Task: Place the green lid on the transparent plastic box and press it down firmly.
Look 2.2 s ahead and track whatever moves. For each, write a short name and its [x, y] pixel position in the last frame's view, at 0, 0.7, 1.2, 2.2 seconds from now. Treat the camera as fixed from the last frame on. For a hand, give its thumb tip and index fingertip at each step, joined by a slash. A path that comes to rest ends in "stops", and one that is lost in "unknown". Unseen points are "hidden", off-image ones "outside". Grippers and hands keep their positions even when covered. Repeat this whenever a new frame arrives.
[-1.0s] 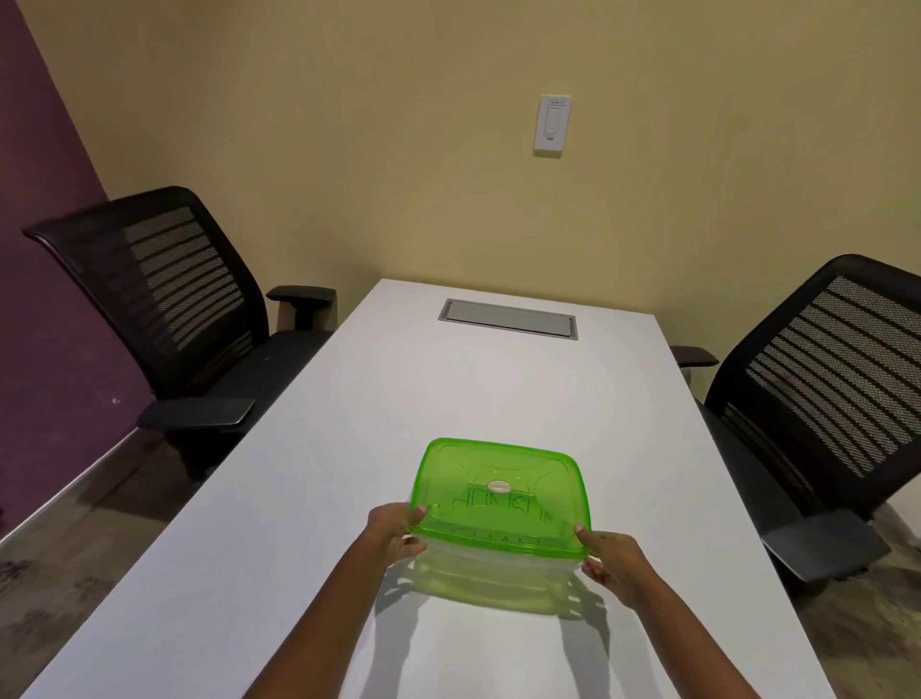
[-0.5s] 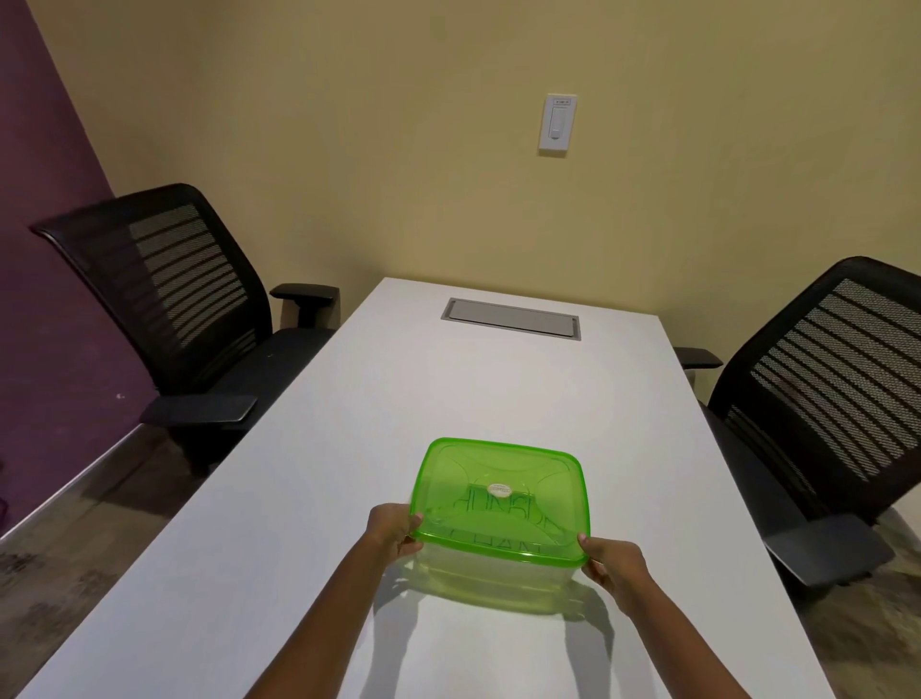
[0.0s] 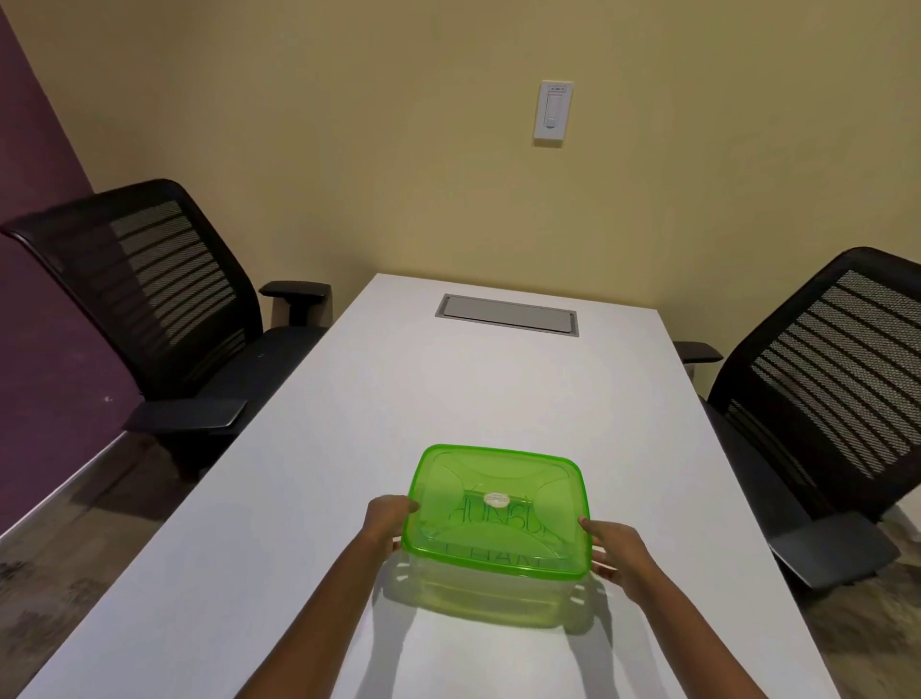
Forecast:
left hand: [417, 514]/[419, 507] [431, 453]/[430, 457] [430, 453]/[430, 457] [488, 504]/[475, 536]
right hand: [579, 524]/[580, 532] [567, 457]/[573, 486] [568, 457]/[568, 485] [521, 506]/[522, 545]

